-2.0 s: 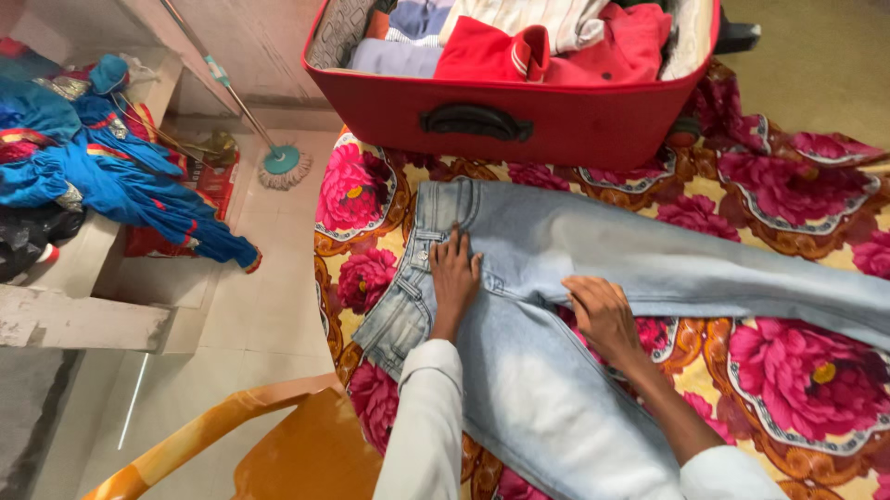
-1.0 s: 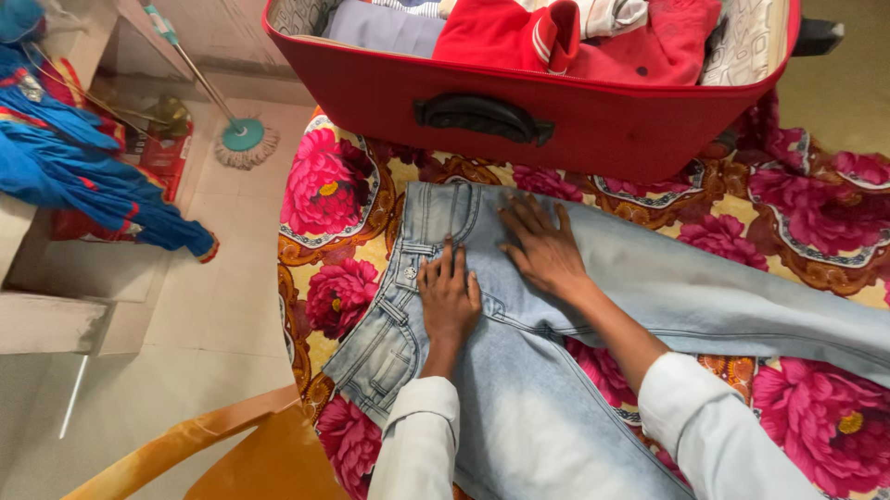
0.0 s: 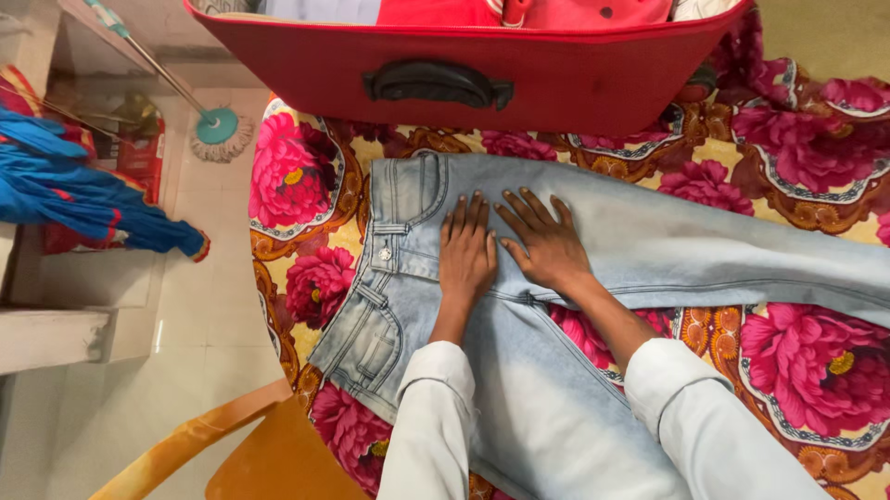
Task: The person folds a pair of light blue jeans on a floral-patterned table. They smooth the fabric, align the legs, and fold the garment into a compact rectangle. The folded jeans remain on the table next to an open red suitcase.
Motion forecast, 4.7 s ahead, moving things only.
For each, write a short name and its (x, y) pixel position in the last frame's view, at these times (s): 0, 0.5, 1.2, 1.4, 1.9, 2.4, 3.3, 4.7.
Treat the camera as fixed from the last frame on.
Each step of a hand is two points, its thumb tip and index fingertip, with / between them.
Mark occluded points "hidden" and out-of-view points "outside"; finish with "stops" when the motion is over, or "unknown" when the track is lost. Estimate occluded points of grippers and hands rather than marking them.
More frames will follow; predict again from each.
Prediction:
right hand: (504, 244)/(500, 207) (528, 229)/(522, 190) (566, 301)/(562, 289) (570, 307)/(561, 294) (614, 310)/(615, 293) (649, 300)/(647, 292) (617, 232)/(624, 237) (631, 254)/(638, 218)

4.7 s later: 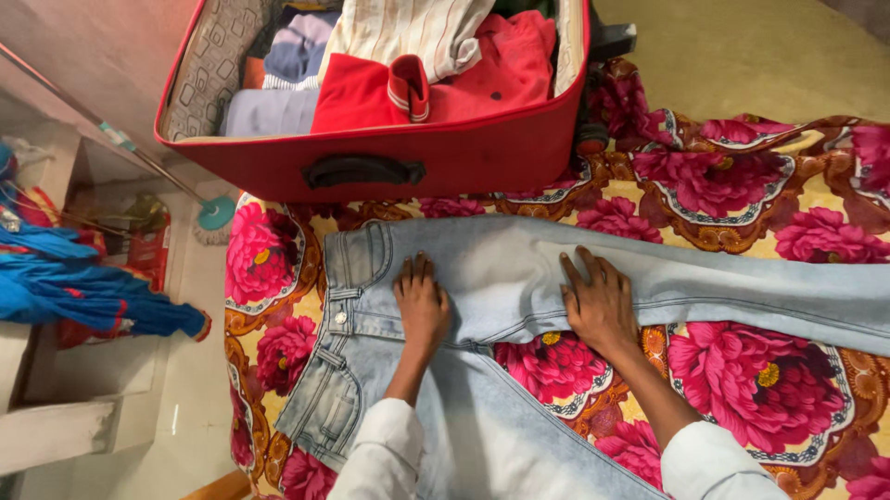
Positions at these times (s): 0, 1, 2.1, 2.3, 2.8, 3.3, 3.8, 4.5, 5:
left hand: (438, 285)/(429, 258) (555, 258)/(525, 227) (521, 279)/(501, 249) (519, 278)/(499, 248) (513, 278)/(492, 249) (511, 279)/(491, 250) (509, 281)/(490, 251) (513, 283)/(491, 253) (517, 282)/(491, 249)
right hand: (566, 290)/(566, 256) (573, 294)/(571, 261) (575, 294)/(574, 268) (572, 291)/(570, 270) (602, 244)/(600, 233) (612, 212)/(608, 200) (578, 308)/(577, 291) (608, 322)/(601, 307) (610, 327)/(588, 302)

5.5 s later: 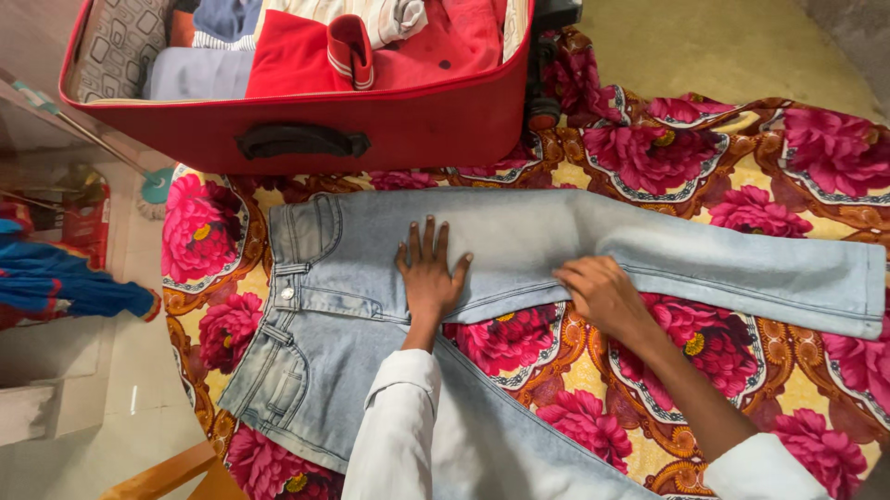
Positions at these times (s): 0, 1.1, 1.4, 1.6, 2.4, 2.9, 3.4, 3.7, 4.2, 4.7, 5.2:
right hand: (570, 286)/(559, 271) (630, 192)/(625, 185) (625, 199)/(626, 186) (632, 243)/(631, 238) (651, 285)/(638, 260) (642, 293)/(633, 268) (637, 293)/(630, 265) (638, 296)/(643, 265) (669, 213)/(674, 200) (666, 183)/(660, 176) (664, 233)/(666, 221)

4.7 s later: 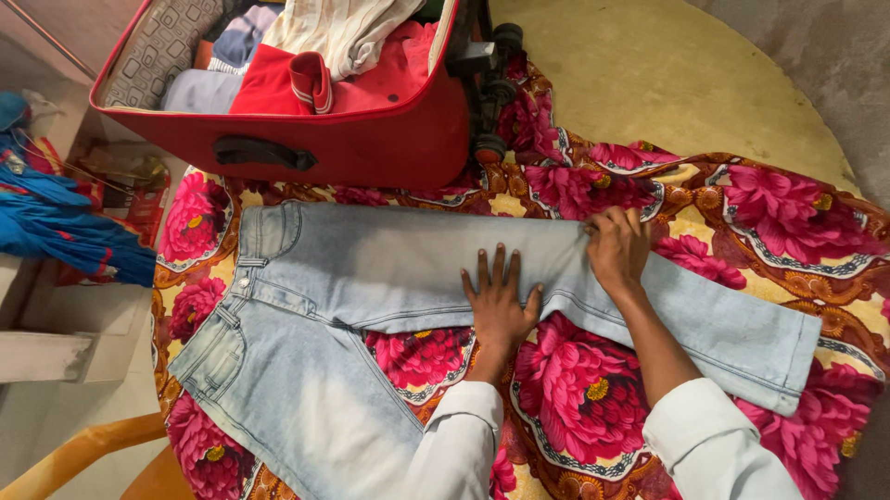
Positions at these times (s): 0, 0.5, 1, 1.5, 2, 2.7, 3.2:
right hand: (596, 230)/(590, 222) (577, 279)/(581, 267) (597, 311)/(595, 287) (666, 268)/(662, 258) (660, 267)/(669, 250) (661, 316)/(674, 274) (738, 306)/(747, 297)

